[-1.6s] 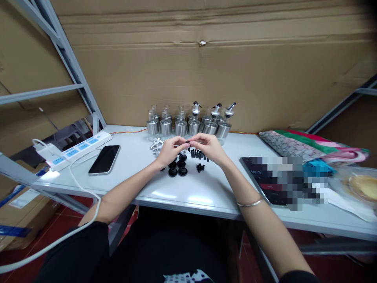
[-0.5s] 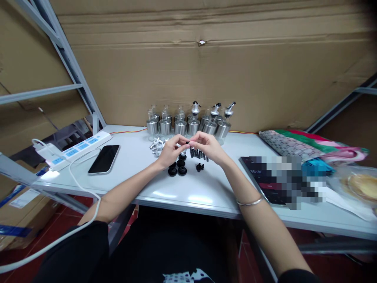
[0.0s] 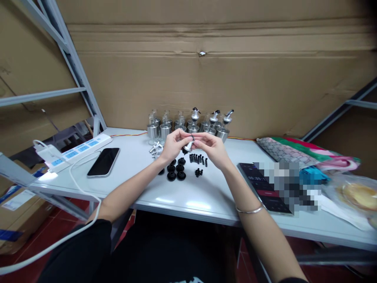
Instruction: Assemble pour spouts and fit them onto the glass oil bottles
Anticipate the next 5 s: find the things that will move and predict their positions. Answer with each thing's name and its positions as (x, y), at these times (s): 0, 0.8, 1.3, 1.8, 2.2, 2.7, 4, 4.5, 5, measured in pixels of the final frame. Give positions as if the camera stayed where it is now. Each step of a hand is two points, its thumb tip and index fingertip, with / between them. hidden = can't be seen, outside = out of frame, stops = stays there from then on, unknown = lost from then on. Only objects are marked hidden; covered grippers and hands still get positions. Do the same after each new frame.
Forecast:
silver pour spout with black base: (189, 145) (198, 137) (201, 140) (201, 142) (202, 142) (205, 142) (212, 140) (227, 136) (217, 142)
glass oil bottle with steel sleeve: (180, 129) (180, 129) (180, 129) (180, 129) (180, 129) (180, 129) (181, 130) (205, 171) (202, 177)
left hand: (195, 138)/(188, 138) (197, 129)/(188, 133) (195, 139)/(194, 135) (195, 139)/(191, 137) (199, 138)/(189, 141) (197, 141)/(202, 136) (183, 122)/(184, 118) (207, 151)/(210, 144) (204, 164)/(200, 148)
right hand: (194, 142)/(191, 136) (192, 135)/(195, 129) (190, 141)/(200, 129) (189, 142)/(202, 126) (192, 142)/(203, 126) (195, 143)/(206, 129) (199, 136)/(215, 138) (216, 131)/(226, 133) (227, 122)/(223, 136)

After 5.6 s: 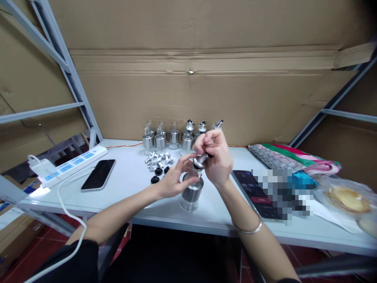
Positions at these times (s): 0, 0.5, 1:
left hand: (199, 181)/(196, 157) (197, 180)/(193, 162) (197, 180)/(193, 168)
right hand: (204, 150)/(207, 143) (192, 152)/(189, 145) (194, 157)/(197, 145)

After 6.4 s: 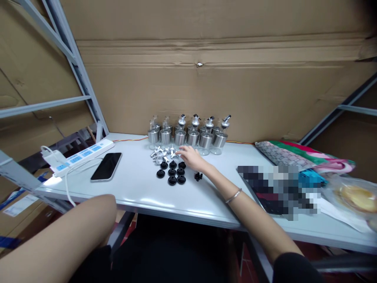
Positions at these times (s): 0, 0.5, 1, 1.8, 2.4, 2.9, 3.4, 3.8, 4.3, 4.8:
silver spout body: (176, 153) (183, 150) (193, 142) (191, 147) (192, 150) (192, 151) (195, 151) (195, 151) (194, 150) (189, 147)
right hand: (181, 155)/(175, 155) (184, 152)/(177, 151) (193, 143)/(193, 141) (193, 145)/(192, 145) (192, 146)/(192, 144) (198, 146)/(197, 147) (201, 150)/(200, 148) (203, 151)/(200, 148) (196, 169)/(195, 170) (195, 174)/(194, 175)

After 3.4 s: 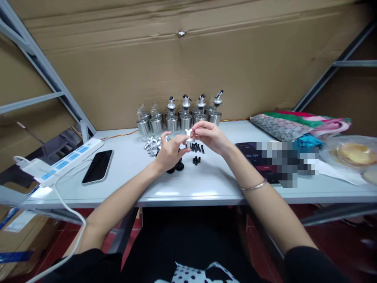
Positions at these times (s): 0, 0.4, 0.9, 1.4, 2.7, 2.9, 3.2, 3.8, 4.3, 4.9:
silver spout body: (188, 134) (189, 134) (188, 133) (182, 130) (186, 134) (186, 134) (185, 133) (189, 136) (189, 134) (184, 132)
right hand: (195, 132)/(194, 130) (197, 132)/(194, 130) (193, 153)/(192, 154) (194, 159)/(192, 160) (188, 157)/(190, 157) (187, 158)/(190, 156) (186, 137)/(188, 144) (194, 126)/(197, 128) (193, 129)/(193, 131) (188, 141)/(188, 141)

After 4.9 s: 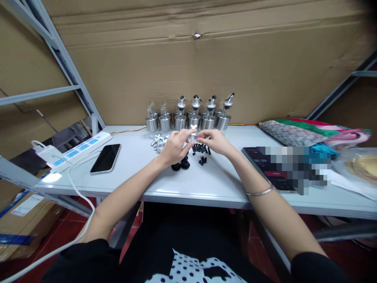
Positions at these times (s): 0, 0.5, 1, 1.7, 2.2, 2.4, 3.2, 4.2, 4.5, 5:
silver spout body: (193, 130) (195, 131) (195, 131) (197, 135) (200, 135) (204, 131) (202, 126) (206, 124) (201, 127) (200, 127)
round black spout base: hidden hidden hidden hidden hidden hidden (187, 146) (194, 138) (196, 133) (195, 133)
small black spout tip: hidden hidden (199, 145) (203, 130) (205, 129) (208, 125) (209, 121) (213, 118) (207, 121) (207, 122)
left hand: (194, 143)/(196, 132) (194, 144)/(198, 134) (194, 145)/(199, 134) (193, 146)/(201, 136) (197, 149)/(198, 138) (195, 146)/(194, 130) (185, 148)/(184, 145) (191, 142)/(191, 140) (191, 140)/(191, 137) (190, 139)/(190, 130)
right hand: (195, 140)/(196, 141) (195, 155)/(195, 157) (195, 151)/(194, 152) (205, 127)/(202, 129) (202, 125)/(196, 133) (207, 121)/(203, 128) (209, 116)/(203, 124) (216, 114)/(209, 121) (207, 118)/(202, 124) (206, 119)/(201, 125)

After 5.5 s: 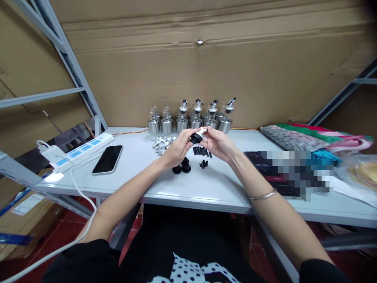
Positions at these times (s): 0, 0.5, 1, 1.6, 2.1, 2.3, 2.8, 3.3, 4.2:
silver spout body: (200, 132) (198, 133) (194, 137) (193, 135) (191, 138) (191, 139) (193, 140) (189, 133) (186, 144)
round black spout base: (196, 138) (194, 137) (191, 141) (191, 139) (191, 142) (191, 143) (192, 144) (191, 138) (186, 149)
left hand: (193, 143)/(200, 130) (191, 141)/(197, 132) (189, 145)/(198, 134) (188, 143)/(189, 138) (189, 147)/(183, 149) (188, 149)/(183, 150) (189, 148)/(182, 151) (189, 143)/(188, 141) (186, 149)/(189, 146)
right hand: (206, 126)/(201, 129) (205, 128)/(200, 130) (192, 143)/(190, 136) (192, 144)/(195, 138) (194, 147)/(194, 140) (195, 149)/(194, 142) (195, 149)/(197, 144) (194, 143)/(196, 135) (213, 151)/(210, 152)

